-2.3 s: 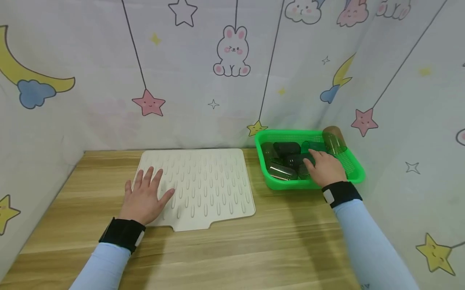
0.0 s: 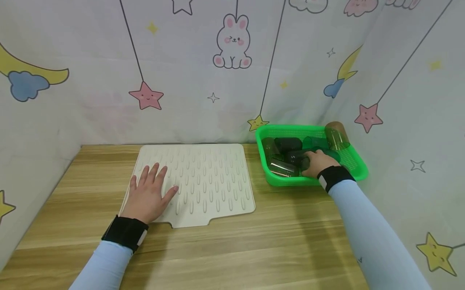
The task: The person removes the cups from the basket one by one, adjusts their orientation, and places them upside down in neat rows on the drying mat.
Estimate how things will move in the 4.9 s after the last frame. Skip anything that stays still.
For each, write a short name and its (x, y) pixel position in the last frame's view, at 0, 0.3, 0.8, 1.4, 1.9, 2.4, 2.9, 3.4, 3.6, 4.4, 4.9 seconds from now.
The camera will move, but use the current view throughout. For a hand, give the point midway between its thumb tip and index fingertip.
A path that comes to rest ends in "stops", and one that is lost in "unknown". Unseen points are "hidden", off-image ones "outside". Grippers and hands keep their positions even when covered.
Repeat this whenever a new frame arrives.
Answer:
translucent pink cup: (306, 164) (307, 162) (313, 158) (308, 147) (284, 151) (259, 161) (245, 164) (234, 168) (231, 168) stops
right hand: (298, 163) (302, 161) (307, 157) (301, 141) (282, 143) (254, 153) (239, 156) (231, 156) (229, 156) stops

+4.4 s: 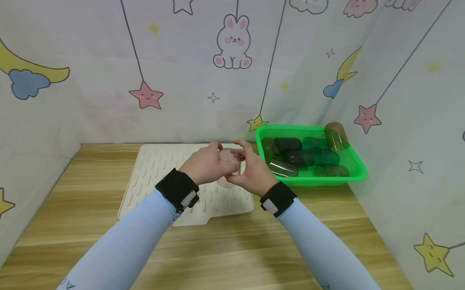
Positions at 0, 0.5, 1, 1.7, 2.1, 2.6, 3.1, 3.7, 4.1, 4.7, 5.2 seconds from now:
translucent pink cup: (228, 168) (229, 167) (229, 167) (218, 160) (203, 154) (183, 151) (168, 148) (156, 143) (152, 144) stops
left hand: (226, 157) (226, 157) (227, 156) (214, 149) (198, 144) (179, 142) (164, 138) (152, 134) (147, 135) stops
right hand: (226, 158) (227, 159) (227, 159) (224, 162) (223, 165) (220, 170) (218, 174) (218, 176) stops

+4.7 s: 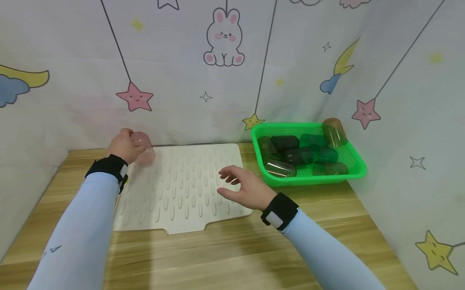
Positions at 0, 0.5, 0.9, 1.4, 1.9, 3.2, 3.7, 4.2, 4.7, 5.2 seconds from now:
left hand: (137, 139) (137, 141) (136, 141) (137, 141) (138, 140) (184, 158) (197, 171) (198, 175) stops
right hand: (215, 182) (216, 183) (216, 182) (217, 183) (218, 183) (236, 170) (247, 163) (266, 154) (276, 156) (276, 162)

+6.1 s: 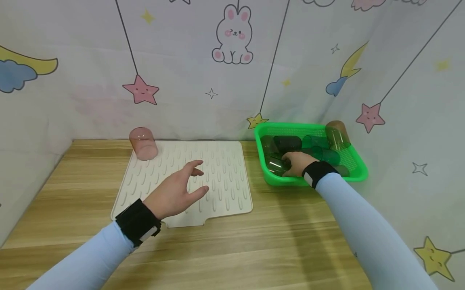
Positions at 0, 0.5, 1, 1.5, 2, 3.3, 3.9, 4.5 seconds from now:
translucent pink cup: (279, 166) (279, 166) (279, 165) (279, 163) (285, 158) (266, 164) (244, 175) (231, 183)
left hand: (201, 173) (201, 174) (201, 174) (201, 174) (201, 174) (203, 172) (210, 170) (217, 173)
right hand: (278, 167) (276, 167) (276, 167) (279, 164) (284, 160) (265, 164) (243, 174) (232, 182)

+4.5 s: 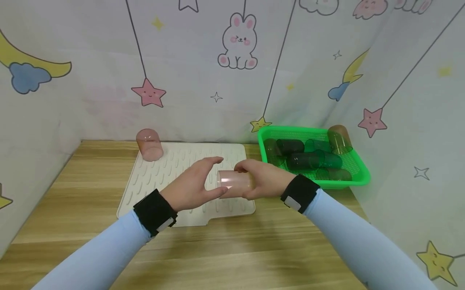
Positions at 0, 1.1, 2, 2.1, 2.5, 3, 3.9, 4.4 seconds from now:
translucent pink cup: (235, 184) (229, 185) (230, 184) (230, 182) (230, 180) (229, 176) stops
left hand: (221, 173) (220, 182) (221, 186) (221, 185) (220, 183) (219, 181) (217, 167) (226, 166)
right hand: (235, 182) (232, 180) (227, 174) stops

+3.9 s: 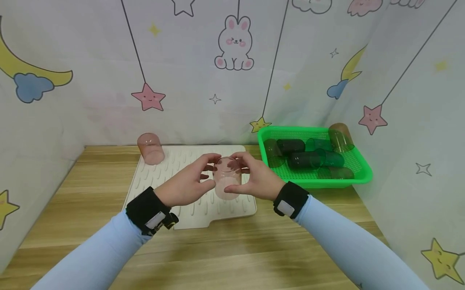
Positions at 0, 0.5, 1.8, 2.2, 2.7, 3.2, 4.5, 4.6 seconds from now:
translucent pink cup: (227, 177) (227, 176) (227, 174) (221, 168) (207, 157) (190, 148) (177, 148) (177, 148)
left hand: (215, 167) (224, 167) (226, 166) (220, 158) (204, 146) (187, 138) (175, 138) (175, 139)

